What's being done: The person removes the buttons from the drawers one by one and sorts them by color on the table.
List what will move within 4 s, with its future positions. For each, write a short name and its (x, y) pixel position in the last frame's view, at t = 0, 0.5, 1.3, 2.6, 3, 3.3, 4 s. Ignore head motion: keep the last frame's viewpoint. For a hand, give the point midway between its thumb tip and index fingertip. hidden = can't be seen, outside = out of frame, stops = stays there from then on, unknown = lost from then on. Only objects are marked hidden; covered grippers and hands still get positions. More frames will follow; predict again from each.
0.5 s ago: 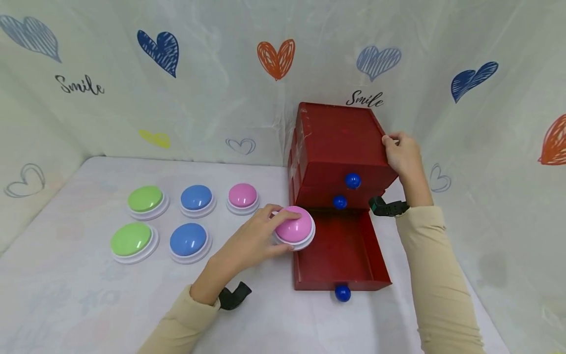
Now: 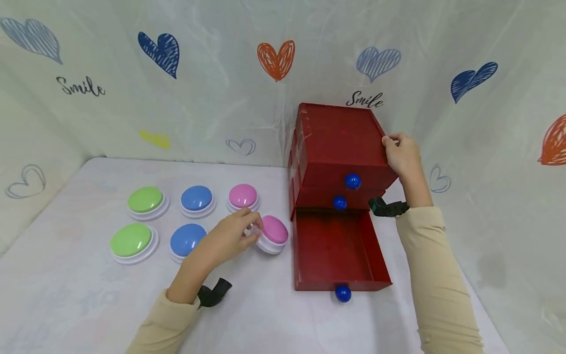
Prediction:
pink button with white base: (272, 234) (265, 244) (246, 242) stops
left hand: (259, 235) (272, 248) (250, 246) (249, 243) (252, 242) (273, 247) (343, 314)

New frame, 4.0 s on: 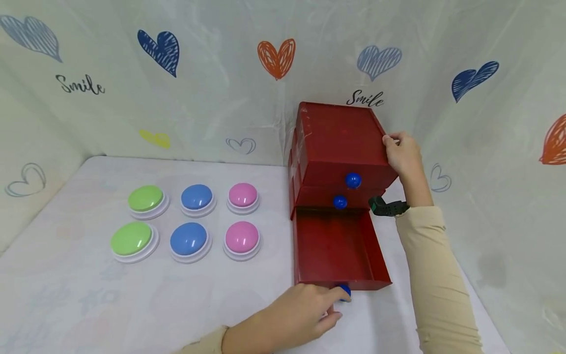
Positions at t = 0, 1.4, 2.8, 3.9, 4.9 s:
red drawer with blue knob: (339, 252) (338, 251) (334, 231) (332, 223) (329, 214)
left hand: (343, 313) (341, 294) (338, 266) (335, 244) (332, 221)

